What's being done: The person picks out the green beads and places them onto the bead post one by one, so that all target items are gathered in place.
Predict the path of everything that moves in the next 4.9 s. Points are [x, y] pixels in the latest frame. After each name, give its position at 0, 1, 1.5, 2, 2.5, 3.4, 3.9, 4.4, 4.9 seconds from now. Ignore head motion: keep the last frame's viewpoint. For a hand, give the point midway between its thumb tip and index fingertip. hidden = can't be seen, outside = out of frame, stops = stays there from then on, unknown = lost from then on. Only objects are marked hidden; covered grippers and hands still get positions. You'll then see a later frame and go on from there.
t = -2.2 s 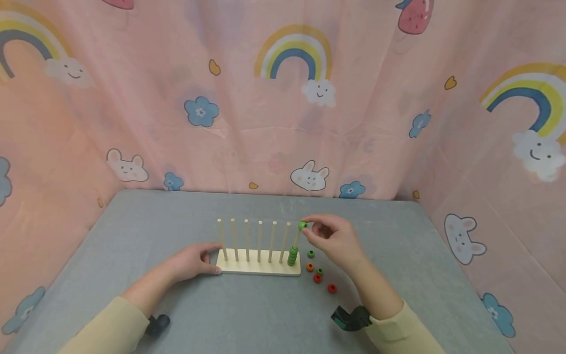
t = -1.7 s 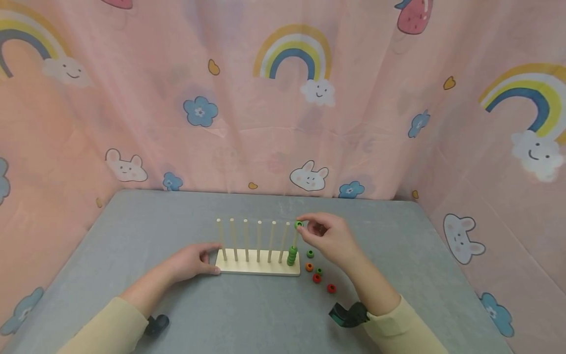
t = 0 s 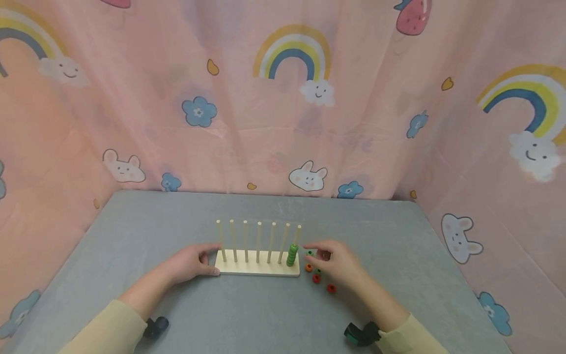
green bead: [318, 271] [318, 271] [318, 271] [320, 272] [321, 268] [314, 246] [311, 227] [304, 226] [299, 228]
right hand: [312, 253] [326, 273] [325, 273] [326, 274] [327, 269] [322, 247] [318, 229] [312, 227] [306, 229]

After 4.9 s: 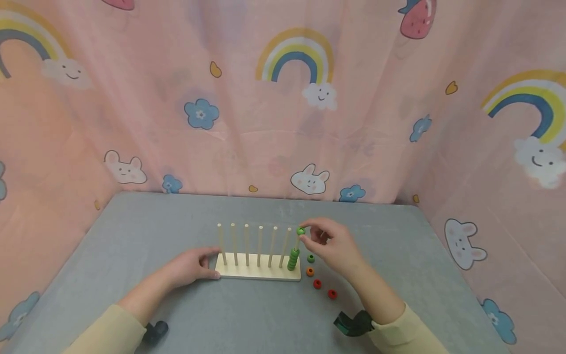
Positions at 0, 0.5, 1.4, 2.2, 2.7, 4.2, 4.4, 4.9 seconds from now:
green bead: [301, 232] [298, 242] [296, 248] stops
green bead: [310, 259] [310, 259] [310, 259] [310, 259] [311, 257] [310, 240] [310, 234] [307, 227]
right hand: [307, 233] [305, 243] [308, 249] [320, 255] [318, 259] [318, 242] [317, 236] [314, 229]

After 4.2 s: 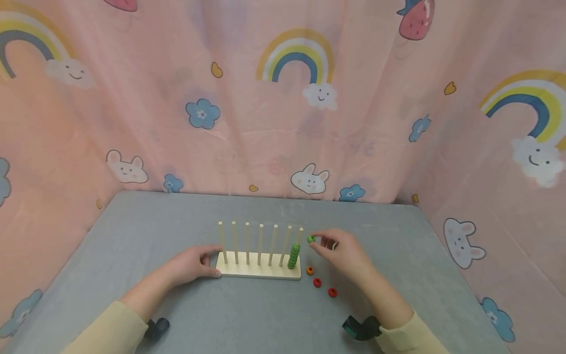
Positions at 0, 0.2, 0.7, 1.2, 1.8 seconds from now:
green bead: [310, 239] [310, 232] [307, 225] [302, 229] [298, 240]
right hand: [317, 241] [317, 234] [314, 227] [308, 231] [305, 241]

